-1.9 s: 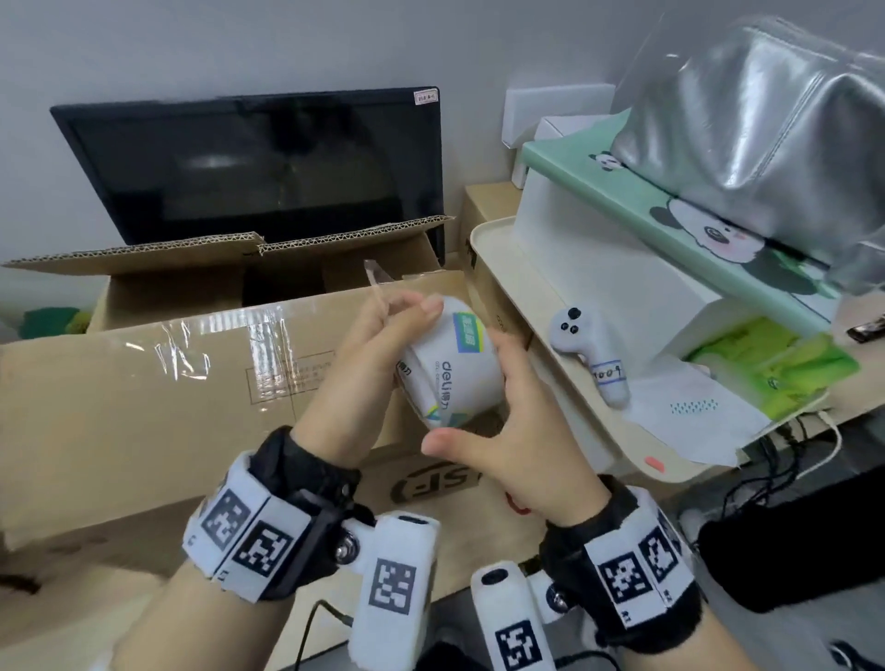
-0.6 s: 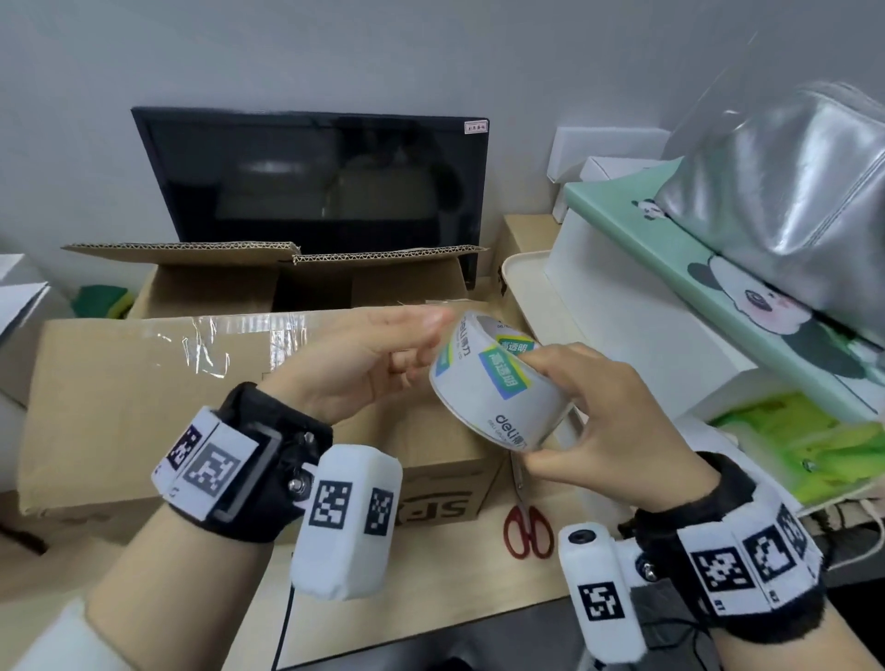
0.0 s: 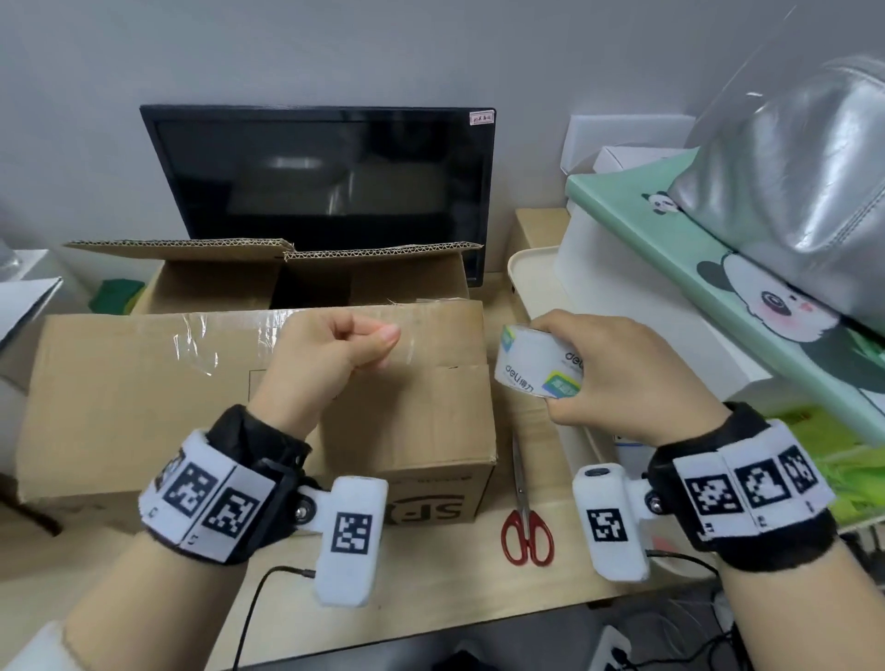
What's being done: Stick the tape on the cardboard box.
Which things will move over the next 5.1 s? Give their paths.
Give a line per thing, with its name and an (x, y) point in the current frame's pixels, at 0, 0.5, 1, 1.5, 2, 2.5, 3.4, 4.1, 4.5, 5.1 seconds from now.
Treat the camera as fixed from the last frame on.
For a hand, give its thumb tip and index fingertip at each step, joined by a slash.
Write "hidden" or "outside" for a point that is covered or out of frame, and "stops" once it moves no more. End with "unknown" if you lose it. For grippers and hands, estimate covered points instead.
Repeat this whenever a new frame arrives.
roll of clear packing tape: (539, 364) (539, 366) (557, 368) (551, 384) (534, 362) (537, 343) (531, 331) (511, 290) (510, 287) (519, 317)
left hand: (398, 326)/(396, 344) (436, 354)/(405, 360) (445, 341)/(406, 330) (427, 365)/(390, 364) (416, 353)/(386, 346) (404, 328)/(401, 363) (394, 321)/(408, 338) (414, 304)/(426, 326) (387, 266)/(428, 339) (402, 332)/(390, 339)
right hand: (551, 402)/(527, 343) (547, 396)/(517, 338) (560, 407)/(523, 345) (557, 423)/(517, 363) (540, 396)/(507, 334) (548, 377)/(505, 315) (534, 366)/(499, 303) (529, 325)/(476, 284) (531, 324)/(473, 281) (540, 363)/(486, 302)

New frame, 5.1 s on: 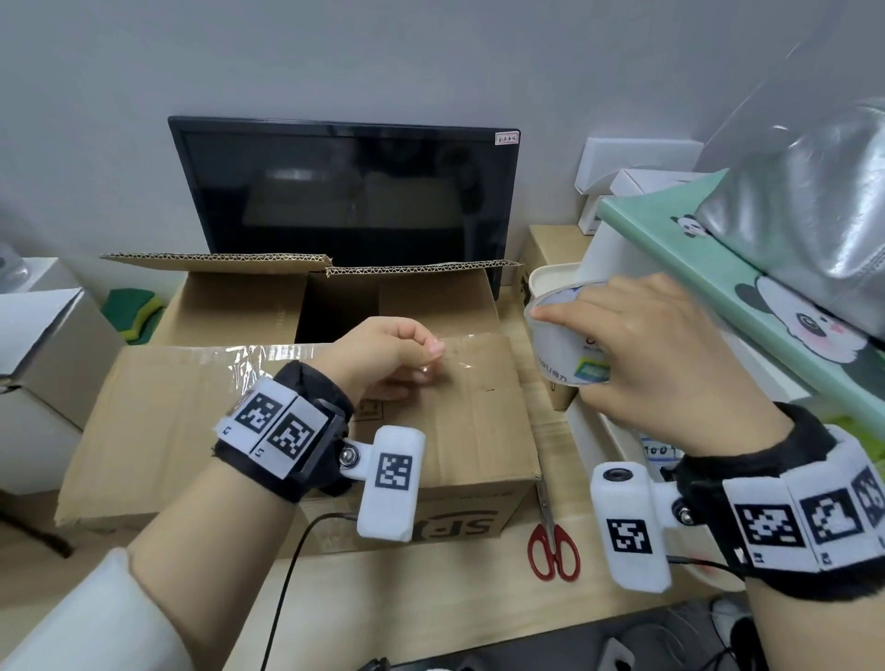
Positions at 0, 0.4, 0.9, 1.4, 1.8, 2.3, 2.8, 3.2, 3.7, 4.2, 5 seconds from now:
roll of clear packing tape: (570, 336) (574, 359) (590, 367) (581, 369) (581, 371) (564, 371) (565, 369) (557, 351) (541, 341) (553, 348) (569, 382)
left hand: (447, 349)/(437, 356) (452, 352)/(437, 369) (462, 371)/(445, 395) (465, 369)/(446, 385) (464, 370)/(453, 383) (471, 382)/(435, 398) (462, 391)/(496, 370) (450, 399)/(461, 376) (481, 462)/(505, 408) (513, 445)/(512, 400) (501, 488)/(500, 385)
right hand: (591, 381)/(541, 322) (594, 394)/(543, 336) (597, 394)/(552, 336) (586, 395)/(548, 342) (589, 402)/(549, 348) (568, 395)/(538, 348) (571, 394)/(541, 347) (561, 386)/(540, 326) (534, 369)/(522, 315) (544, 381)/(532, 326) (561, 409)/(548, 357)

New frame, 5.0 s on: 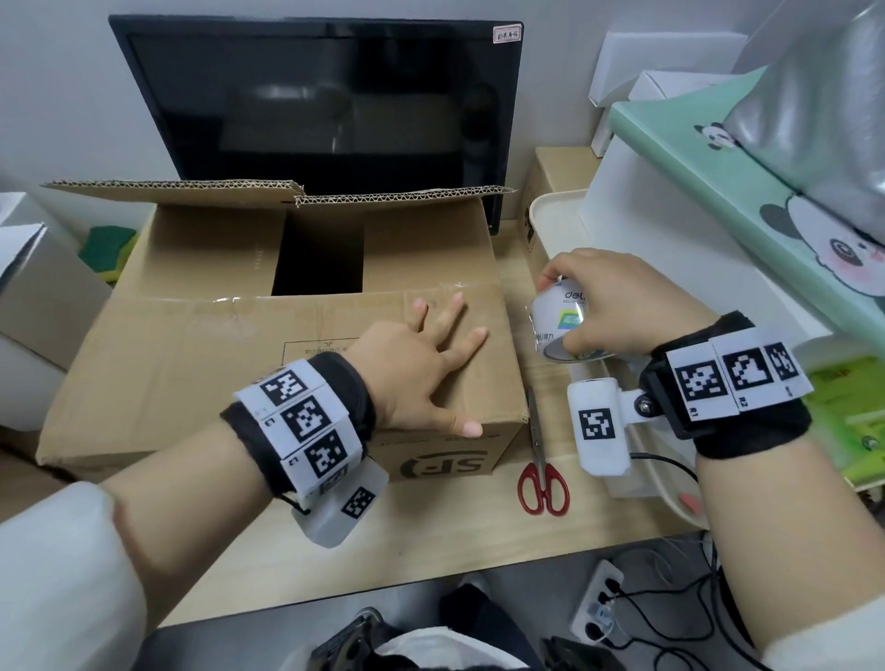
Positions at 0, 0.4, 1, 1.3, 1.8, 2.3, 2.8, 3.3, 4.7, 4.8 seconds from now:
roll of clear packing tape: (561, 321) (559, 325) (568, 316) (584, 311) (588, 313) (561, 464) (548, 485) (481, 483) (348, 528) (343, 522)
large brown cardboard box: (293, 324) (293, 324) (293, 324) (326, 356) (320, 343) (300, 524) (298, 511) (276, 555) (299, 601) (300, 611)
left hand: (482, 430)/(488, 324) (517, 397)/(507, 324) (488, 287)/(491, 235) (490, 296)/(487, 239) (536, 340)/(542, 296) (568, 632)/(480, 455) (506, 515)/(485, 469) (433, 503)/(435, 471) (326, 470)/(442, 461) (309, 466)/(432, 462)
right hand: (551, 349)/(541, 293) (549, 356)/(541, 298) (552, 344)/(548, 286) (582, 340)/(565, 276) (570, 402)/(587, 330) (614, 473)/(582, 487) (635, 567)/(646, 576) (530, 526)/(526, 534) (446, 508)/(457, 472) (447, 505)/(457, 468)

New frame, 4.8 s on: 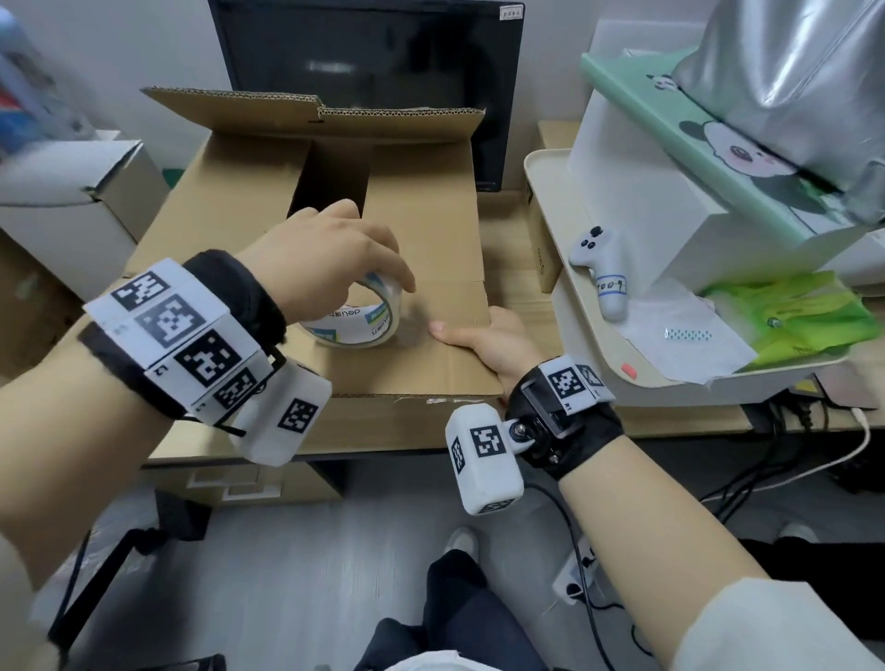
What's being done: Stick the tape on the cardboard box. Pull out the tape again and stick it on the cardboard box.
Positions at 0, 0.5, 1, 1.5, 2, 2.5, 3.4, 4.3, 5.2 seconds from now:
roll of clear packing tape: (351, 307) (349, 303) (356, 309) (361, 316) (364, 275) (315, 295) (323, 295) (318, 297) (264, 309)
large brown cardboard box: (325, 263) (339, 251) (376, 263) (376, 263) (376, 263) (376, 263) (376, 263) (376, 263) (323, 235)
red-handled scissors: hidden hidden (517, 343) (525, 372) (560, 313) (490, 382) (452, 386) (523, 360) (482, 351)
left hand: (332, 256)/(417, 278) (362, 260)/(423, 287) (367, 276)/(415, 280) (383, 292)/(416, 286) (396, 265)/(393, 271) (395, 266)/(377, 255) (384, 274)/(406, 284) (380, 267)/(398, 280) (344, 301)/(356, 303)
right hand: (428, 328)/(440, 316) (439, 323)/(446, 313) (515, 366)/(517, 372) (522, 401)/(530, 392) (516, 351)/(532, 313) (557, 331)/(449, 416) (473, 348)/(431, 390) (517, 368)/(534, 376) (426, 340)/(447, 279)

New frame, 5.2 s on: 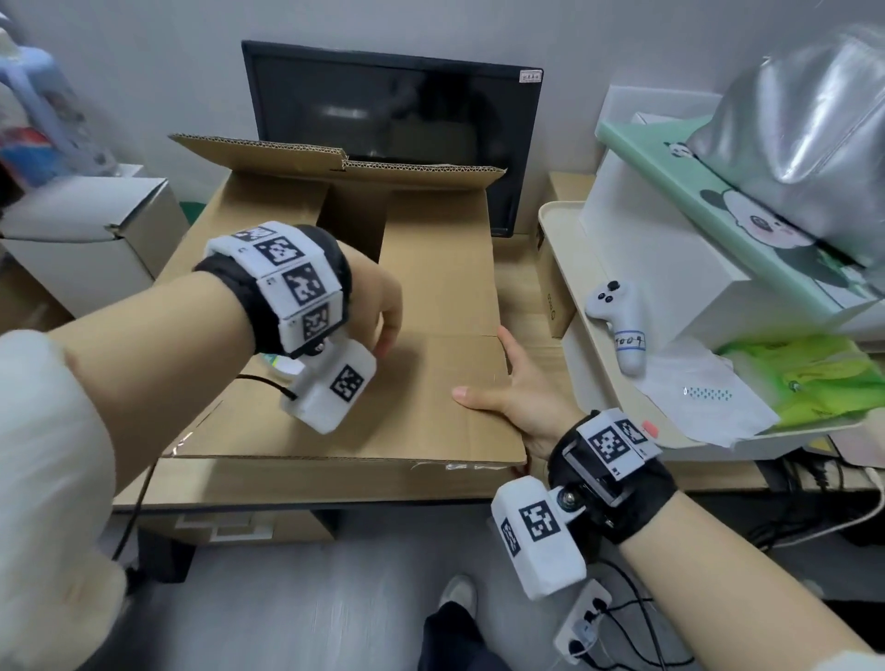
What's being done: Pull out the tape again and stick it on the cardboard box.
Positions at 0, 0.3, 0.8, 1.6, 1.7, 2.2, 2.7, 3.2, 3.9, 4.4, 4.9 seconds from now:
roll of clear packing tape: (288, 360) (256, 361) (210, 328) (78, 234) (122, 214) (276, 233) (281, 218) (296, 230) (296, 233) (287, 157) (339, 136)
large brown cardboard box: (387, 318) (362, 319) (330, 345) (242, 254) (264, 240) (341, 223) (310, 164) (312, 181) (322, 195) (280, 143) (280, 143)
left hand: (369, 354)/(380, 355) (345, 344)/(361, 338) (341, 347)/(355, 340) (150, 167)/(150, 142) (177, 144)/(171, 122) (320, 191)/(323, 184) (315, 161)/(319, 179) (314, 170)/(329, 187) (310, 162)/(333, 201) (276, 92)/(318, 133) (316, 103)/(336, 101)
right hand: (449, 395)/(470, 331) (457, 374)/(459, 323) (403, 495)/(400, 379) (409, 286)/(451, 280) (413, 266)/(440, 247) (415, 263)/(401, 231) (341, 174)/(314, 156) (337, 177)/(329, 168) (344, 203)/(334, 169) (279, 159)/(287, 140) (336, 165)/(337, 157)

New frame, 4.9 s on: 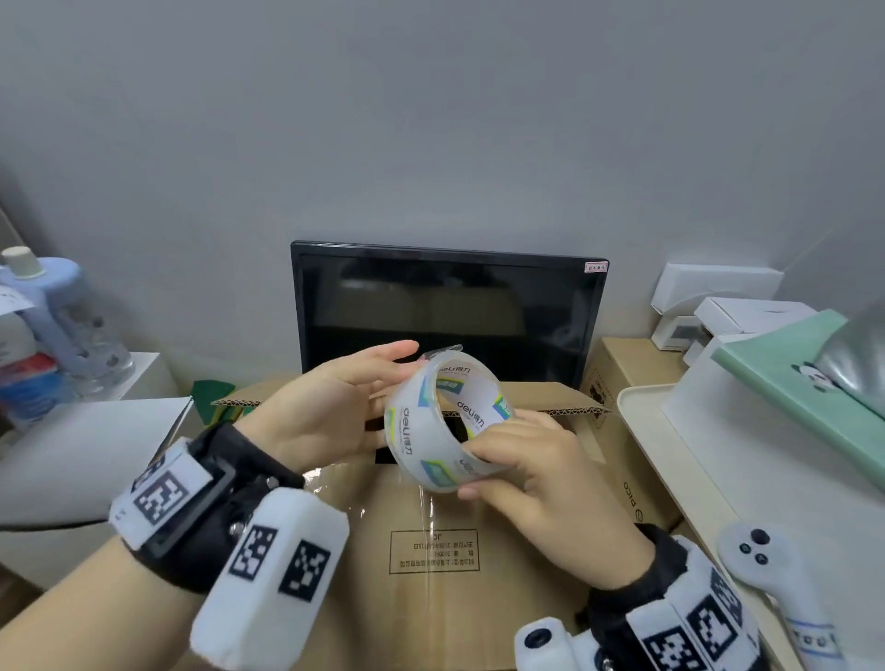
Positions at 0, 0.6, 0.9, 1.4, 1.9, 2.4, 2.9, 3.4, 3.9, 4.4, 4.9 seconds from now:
roll of clear packing tape: (448, 421) (443, 409) (482, 448) (463, 513) (444, 523) (443, 530) (443, 531) (446, 531) (443, 531) (443, 533) (427, 519)
large brown cardboard box: (429, 519) (429, 519) (429, 519) (429, 519) (387, 463) (385, 468) (382, 468) (384, 469) (382, 471) (381, 476) (375, 473)
left hand: (419, 381)/(424, 349) (444, 325)/(434, 337) (437, 288)/(425, 302) (428, 361)/(421, 371) (424, 392)/(406, 398) (429, 406)/(411, 402) (426, 403)/(408, 402) (431, 393)/(414, 396) (428, 404)/(407, 405) (426, 408)/(407, 396) (401, 391)/(407, 385)
right hand: (456, 480)/(456, 465) (451, 471)/(450, 457) (495, 453)/(463, 426) (443, 475)/(419, 487) (426, 473)/(401, 481) (422, 480)/(395, 484) (424, 479)/(397, 485) (426, 479)/(398, 487) (422, 477)/(393, 485) (420, 481)/(392, 489) (417, 482)/(393, 496)

